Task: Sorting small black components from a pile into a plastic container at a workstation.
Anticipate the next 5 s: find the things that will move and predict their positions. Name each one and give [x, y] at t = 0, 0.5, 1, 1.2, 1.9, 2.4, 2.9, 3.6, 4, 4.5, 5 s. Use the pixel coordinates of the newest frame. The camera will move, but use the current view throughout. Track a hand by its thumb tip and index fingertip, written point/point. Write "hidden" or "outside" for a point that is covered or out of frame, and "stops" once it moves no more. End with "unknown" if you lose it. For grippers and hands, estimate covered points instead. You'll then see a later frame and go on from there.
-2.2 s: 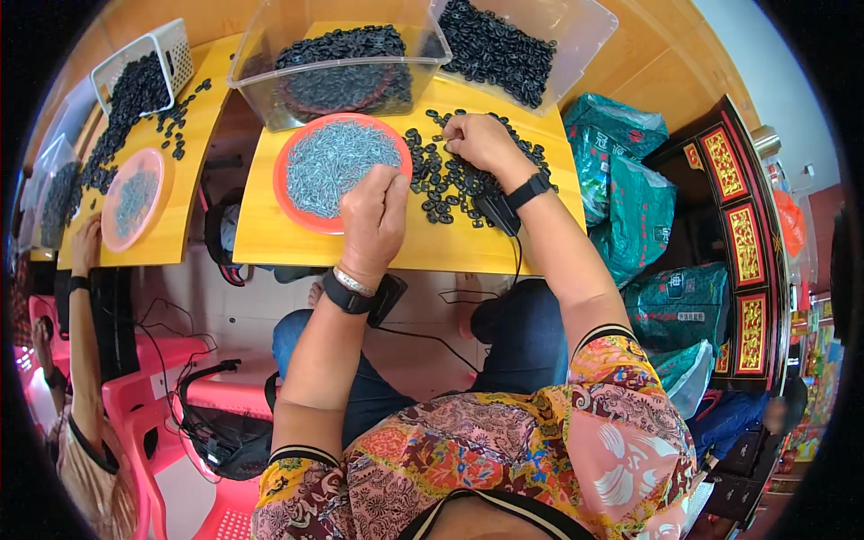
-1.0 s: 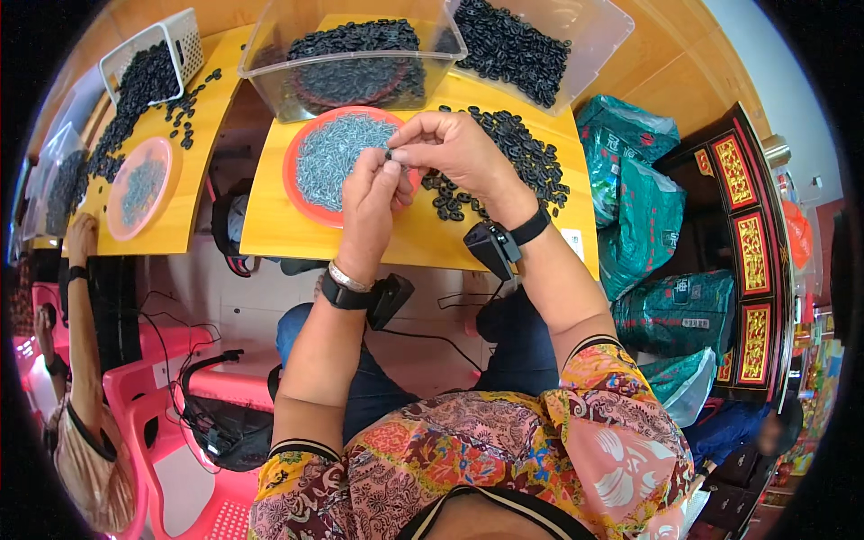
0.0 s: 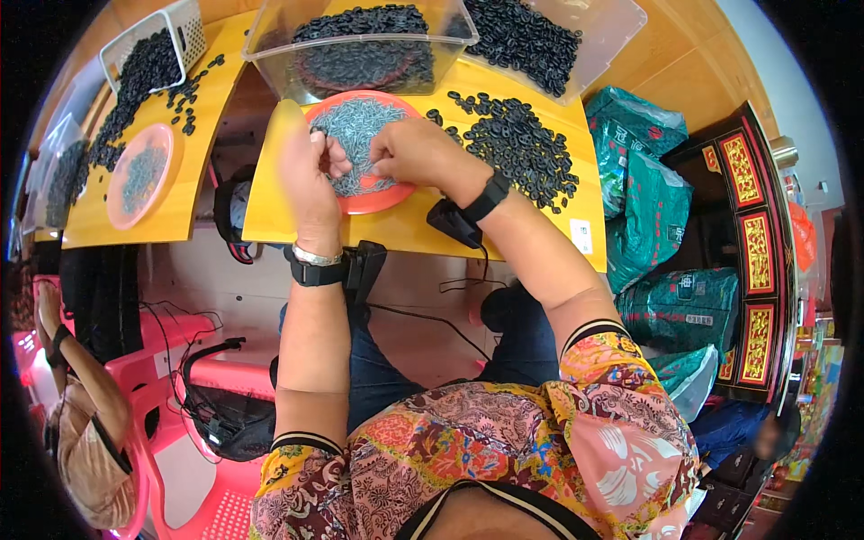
small black oval plastic piece: [319, 131] [322, 130] [328, 129] [332, 130] [420, 161] [427, 173] stops
tiny silver metal pin: hidden hidden hidden [370, 139] [439, 141] [431, 164] [431, 167] [432, 169] [435, 166] [432, 168] [427, 171]
left hand: [314, 134]/[328, 140] [323, 133]/[334, 142] [326, 132]/[338, 140] [329, 133]/[340, 143] [420, 167]/[424, 177] [425, 179]/[427, 190] stops
right hand: [383, 167]/[380, 158] [385, 151]/[389, 148] [374, 159]/[375, 154] [379, 146]/[377, 143] [451, 141]/[442, 141] [439, 162]/[433, 169] [441, 166]/[437, 170] [445, 167]/[442, 170] [444, 163]/[441, 166] [442, 167]/[439, 170] [438, 171]/[437, 174]

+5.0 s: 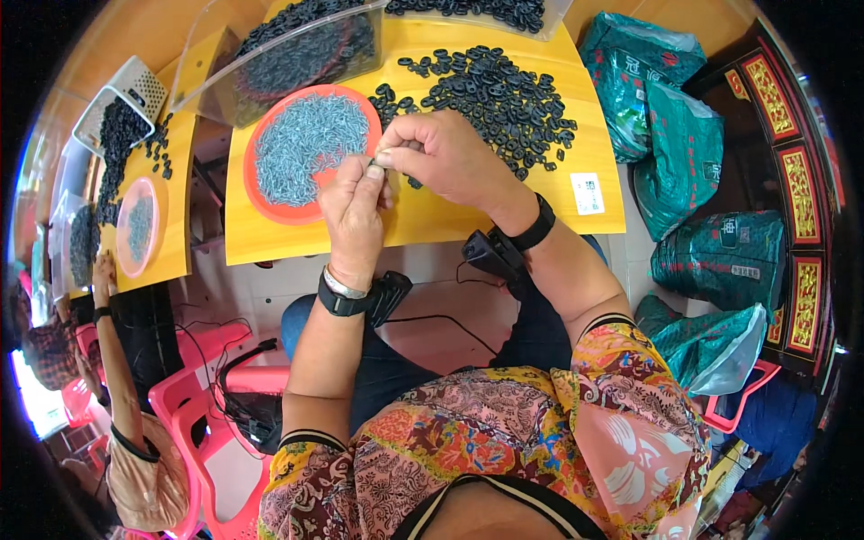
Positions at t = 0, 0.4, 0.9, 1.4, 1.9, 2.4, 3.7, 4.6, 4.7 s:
small black oval plastic piece: [374, 163] [351, 156] [350, 154] [349, 157] [353, 157] [357, 158] [370, 159] stops
left hand: [374, 169]/[386, 179] [351, 160]/[362, 168] [347, 158]/[358, 164] [349, 160]/[358, 167] [350, 161]/[361, 169] [356, 164]/[366, 171] [368, 164]/[376, 176] stops
right hand: [385, 156]/[389, 158] [423, 136]/[417, 128] [412, 164]/[414, 160] [393, 145]/[380, 138] [383, 164]/[370, 155] [394, 140]/[383, 131] [393, 149]/[376, 139] [392, 164]/[372, 151] [389, 169]/[370, 150]

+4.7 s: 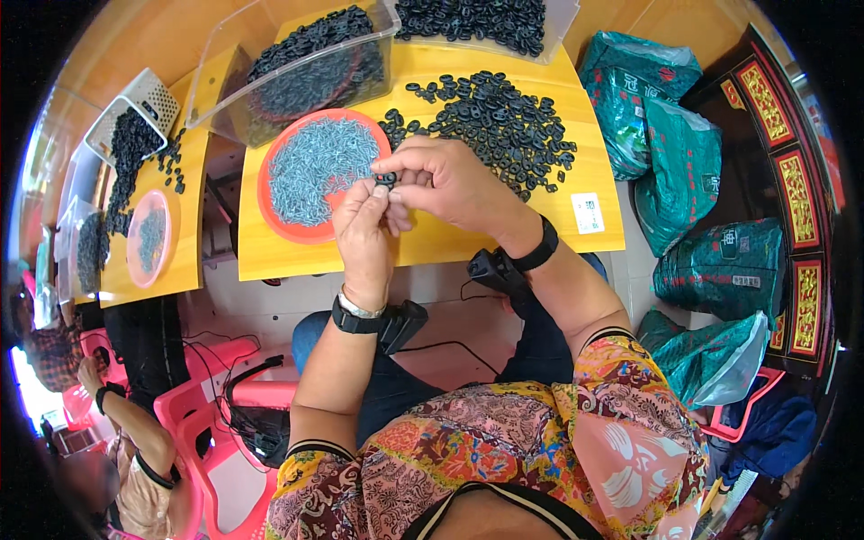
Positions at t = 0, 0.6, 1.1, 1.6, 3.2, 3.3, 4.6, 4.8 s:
small black oval plastic piece: [381, 181] [383, 182] [381, 184] [376, 196] [389, 198] [393, 198] [384, 198] [382, 198]
small black oval plastic piece: [390, 178] [392, 177] [390, 180] [384, 192] [393, 196] [395, 195] [387, 195] [384, 196]
left hand: [379, 188]/[391, 201] [381, 189]/[385, 203] [375, 187]/[384, 203] [370, 199]/[374, 206] [366, 194]/[386, 201] [371, 194]/[388, 201] [382, 200]/[392, 217] [379, 203]/[391, 220]
right hand: [397, 191]/[380, 174] [401, 192]/[379, 172] [398, 198]/[376, 174] [390, 211]/[370, 186] [404, 209]/[372, 190] [405, 207]/[375, 189] [403, 206]/[413, 207] [397, 212]/[408, 214]

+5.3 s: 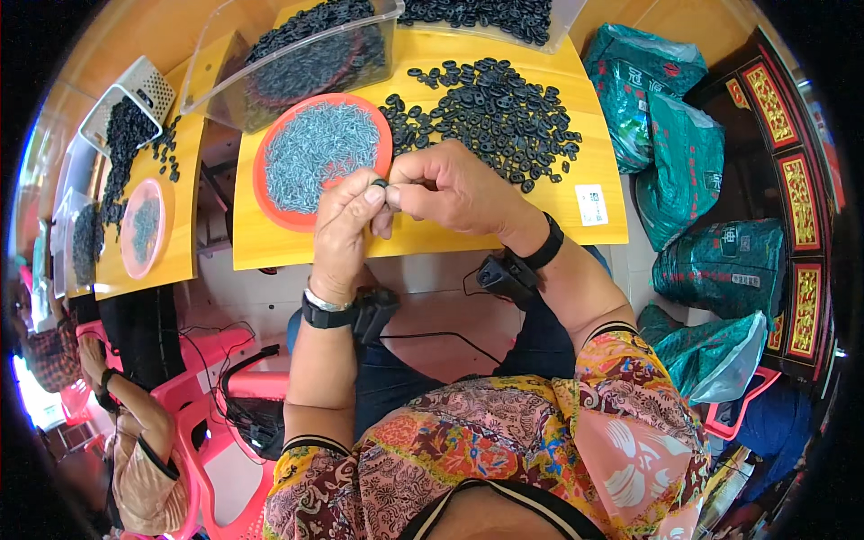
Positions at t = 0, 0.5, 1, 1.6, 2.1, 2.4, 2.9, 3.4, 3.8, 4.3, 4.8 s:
small black oval plastic piece: [378, 184] [377, 181] [379, 180] [390, 183] [380, 172] [379, 174] [395, 176] [417, 182] [346, 87] hidden hidden
small black oval plastic piece: [381, 182] [379, 180] [383, 180] [392, 183] [383, 170] [382, 173] [398, 174] [420, 181] [348, 86] hidden hidden
left hand: [378, 189]/[394, 207] [361, 178]/[380, 202] [364, 171]/[380, 191] [378, 174]/[387, 203] [369, 178]/[393, 183] [366, 179]/[391, 182] [379, 175]/[397, 185] [399, 180]/[412, 198] [366, 162]/[380, 184] [311, 158]/[326, 174] [293, 154]/[312, 168]
right hand: [395, 195]/[409, 207] [387, 192]/[402, 212] [392, 194]/[392, 176] [398, 197]/[406, 184] [404, 177]/[390, 161] [398, 181]/[380, 159] [397, 187]/[389, 169] [413, 193]/[404, 178] [357, 96]/[347, 78] [364, 63]/[363, 56] [451, 144]/[448, 135]

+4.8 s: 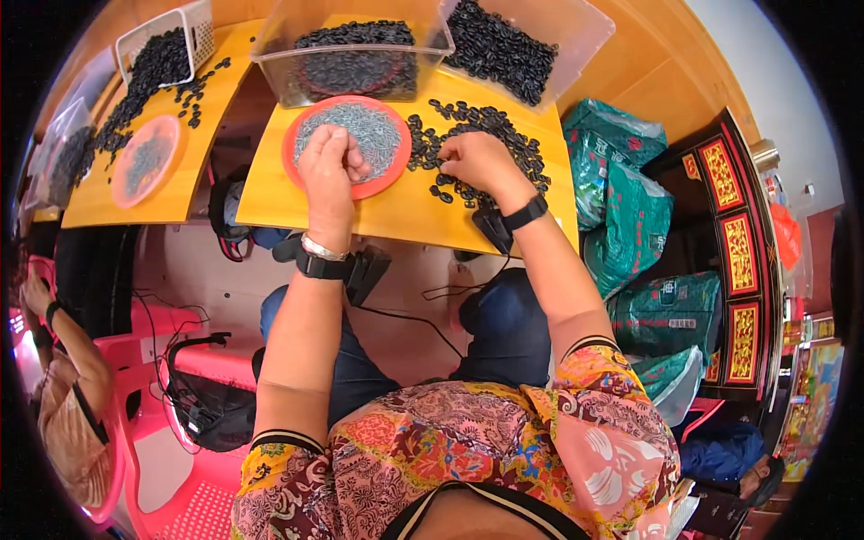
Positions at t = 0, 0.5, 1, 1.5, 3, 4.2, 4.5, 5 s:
small black oval plastic piece: hidden hidden hidden [411, 162] [382, 181] [330, 166] [352, 180] [349, 168]
left hand: [338, 129]/[350, 146] [332, 128]/[344, 145] [338, 130]/[349, 146] [339, 133]/[350, 146] [377, 179]/[385, 187] [326, 168]/[331, 177] [351, 184]/[349, 194] [348, 170]/[354, 177]
right hand: [448, 167]/[447, 160] [432, 161]/[430, 157] [436, 165]/[437, 162] [417, 166]/[420, 165] [397, 182]/[391, 180] [380, 172]/[382, 169] [386, 181]/[391, 178] [379, 161]/[381, 159]

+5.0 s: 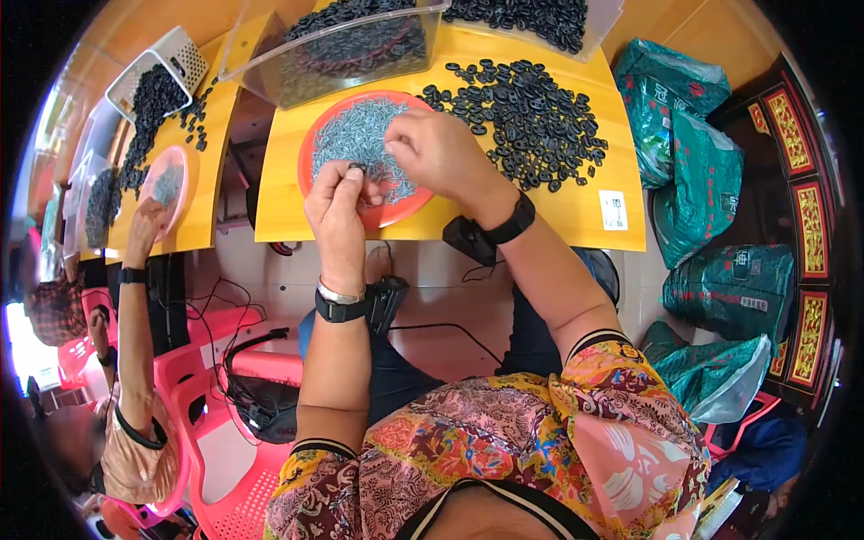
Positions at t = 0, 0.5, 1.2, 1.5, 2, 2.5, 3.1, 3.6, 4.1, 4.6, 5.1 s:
small black oval plastic piece: [356, 167] [354, 166] [376, 169] [376, 169] [377, 171] [375, 169] [359, 169] [362, 169] [375, 173] stops
small black oval plastic piece: hidden hidden hidden hidden hidden hidden [473, 125] [471, 116] [412, 138] [379, 167] [387, 169]
tiny silver metal pin: hidden [380, 146] [374, 163] [374, 165] [376, 166] hidden hidden hidden hidden hidden hidden
left hand: [355, 170]/[363, 177] [352, 169]/[361, 175] [374, 175]/[381, 185] [375, 178]/[380, 185] [377, 179]/[380, 188] [375, 175]/[380, 191] [357, 172]/[364, 181] [358, 173]/[367, 181] [370, 178]/[379, 183] [361, 174]/[373, 174] [366, 177]/[380, 179]
right hand: [395, 149]/[397, 146] [391, 145]/[379, 140] [381, 156]/[382, 163] [383, 159]/[386, 165] [386, 164]/[387, 167] [404, 151]/[400, 150] [482, 130]/[479, 121] [480, 110]/[476, 109] [424, 142]/[409, 127] [395, 177]/[381, 163] [392, 189]/[377, 167]

